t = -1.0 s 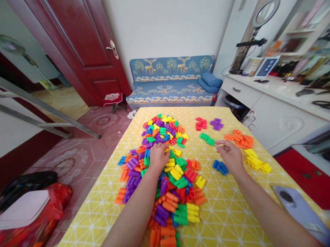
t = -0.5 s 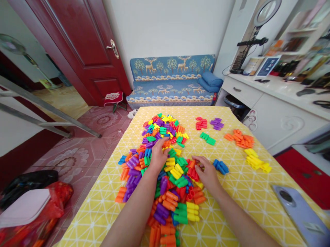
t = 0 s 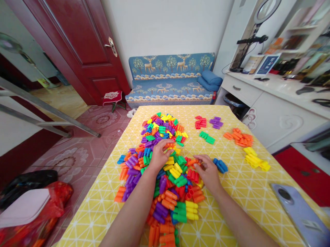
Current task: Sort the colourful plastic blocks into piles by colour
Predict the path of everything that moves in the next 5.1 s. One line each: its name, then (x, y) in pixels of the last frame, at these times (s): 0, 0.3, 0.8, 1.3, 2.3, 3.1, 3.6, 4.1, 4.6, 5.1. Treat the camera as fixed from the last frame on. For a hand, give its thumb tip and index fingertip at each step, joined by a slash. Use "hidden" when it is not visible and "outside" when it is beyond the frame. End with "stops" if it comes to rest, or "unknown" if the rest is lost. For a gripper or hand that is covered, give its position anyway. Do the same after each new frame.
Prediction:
orange plastic block: (193, 163) (192, 160) (193, 158) (199, 155) hidden hidden hidden hidden hidden hidden
orange plastic block: (169, 145) (171, 147) (171, 150) (171, 149) (171, 147) (179, 151) (182, 155) (219, 141) (227, 145) (228, 139)
left hand: (173, 149)/(175, 143) (173, 148)/(177, 145) (168, 153)/(175, 150) (168, 153)/(175, 149) (169, 150)/(175, 146) (178, 156)/(176, 147) (178, 155)/(173, 157) (174, 150)/(174, 157) (171, 147)/(173, 155) (166, 147)/(169, 142)
right hand: (196, 164)/(194, 158) (200, 166)/(194, 164) (194, 163)/(192, 153) (199, 160)/(203, 150) (227, 130)/(230, 131) (180, 160)/(182, 145) (181, 160)/(182, 149) (218, 145)/(222, 140) (224, 148)/(225, 151) (227, 147)/(226, 144)

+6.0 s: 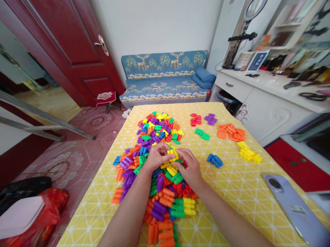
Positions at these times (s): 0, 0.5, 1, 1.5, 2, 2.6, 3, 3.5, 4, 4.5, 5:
yellow plastic block: (173, 154) (195, 146) (240, 147) (240, 147) (241, 149) (243, 152) stops
heap of mixed-colour blocks: (157, 169) (157, 169) (157, 169) (157, 169) (157, 169) (157, 169) (157, 169) (158, 171) (158, 174) (157, 172) (156, 151)
left hand: (176, 157)/(169, 152) (172, 151)/(171, 151) (170, 148)/(169, 151) (170, 148)/(170, 151) (169, 148)/(169, 152) (168, 148)/(168, 151) (163, 141)/(165, 145) (147, 129)/(149, 129) (120, 111)/(127, 108) (123, 190)/(124, 176) (146, 184)/(136, 164)
right hand: (175, 162)/(174, 151) (197, 152)/(199, 143) (238, 150)/(241, 144) (238, 147)/(242, 143) (239, 148)/(242, 143) (202, 154)/(200, 151) (166, 179)/(165, 160) (167, 165)/(166, 154) (145, 205)/(138, 179) outside/(147, 246) (159, 152)/(157, 141)

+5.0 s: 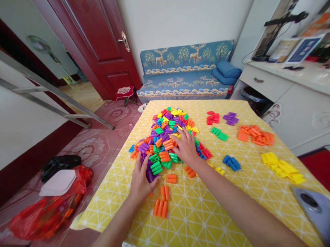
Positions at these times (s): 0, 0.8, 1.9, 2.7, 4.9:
green plastic block: hidden hidden (193, 148) (223, 131) (224, 131)
left hand: (158, 175)/(150, 155) (185, 149)/(185, 139) (187, 152)/(185, 140) (185, 151)/(185, 143) (185, 151)/(186, 146)
right hand: (172, 147)/(171, 136) (180, 159)/(188, 146) (194, 150)/(193, 147) (227, 131)/(227, 133) (233, 116)/(237, 119)

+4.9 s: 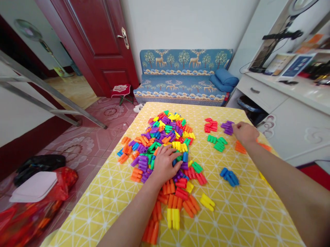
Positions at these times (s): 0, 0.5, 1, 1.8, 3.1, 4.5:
red plastic block: (190, 142) (190, 142) (190, 142) (191, 142) (216, 125) (218, 130)
left hand: (181, 161)/(182, 155) (181, 162)/(182, 156) (181, 161)/(182, 156) (181, 161)/(182, 157) (181, 161)/(182, 157) (153, 142)/(155, 139)
right hand: (232, 125)/(235, 128) (224, 129)/(222, 128) (208, 133)/(213, 128) (191, 146)/(184, 140) (218, 129)/(218, 128) (192, 168)/(191, 162)

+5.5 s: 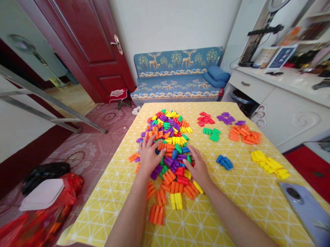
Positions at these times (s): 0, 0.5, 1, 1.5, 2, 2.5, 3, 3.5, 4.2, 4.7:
green plastic block: (178, 148) (175, 146) (174, 145) (191, 144) (191, 146) (204, 137) (206, 135) stops
blue plastic block: (185, 150) (185, 150) (185, 150) (185, 150) (185, 150) (185, 150) (185, 150) (185, 152) (203, 146) (222, 153)
right hand: (185, 160)/(187, 146) (175, 151)/(175, 144) (176, 150)/(174, 146) (196, 144)/(196, 140) (192, 149)/(188, 143) (207, 138)/(204, 136) (209, 137)/(207, 133) (184, 155)/(182, 149) (204, 146)/(205, 145) (216, 154)/(219, 149)

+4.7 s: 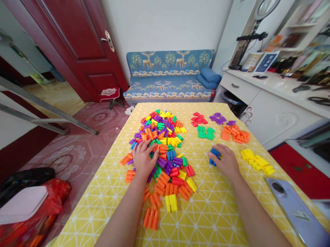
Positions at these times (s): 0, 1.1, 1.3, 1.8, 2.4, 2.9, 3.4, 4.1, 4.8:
blue plastic block: (215, 152) (225, 153) stops
blue plastic block: (171, 155) (171, 154) (174, 153) (211, 152) (214, 153) stops
purple plastic block: (177, 161) (177, 161) (177, 161) (177, 161) (177, 161) (185, 159) (192, 156) (205, 130) (213, 115)
right hand: (210, 153)/(212, 148) (169, 158)/(168, 150) (173, 154)/(171, 149) (208, 149)/(208, 145) (194, 159)/(193, 151) (186, 162)/(186, 157) (192, 158)/(191, 155) unknown

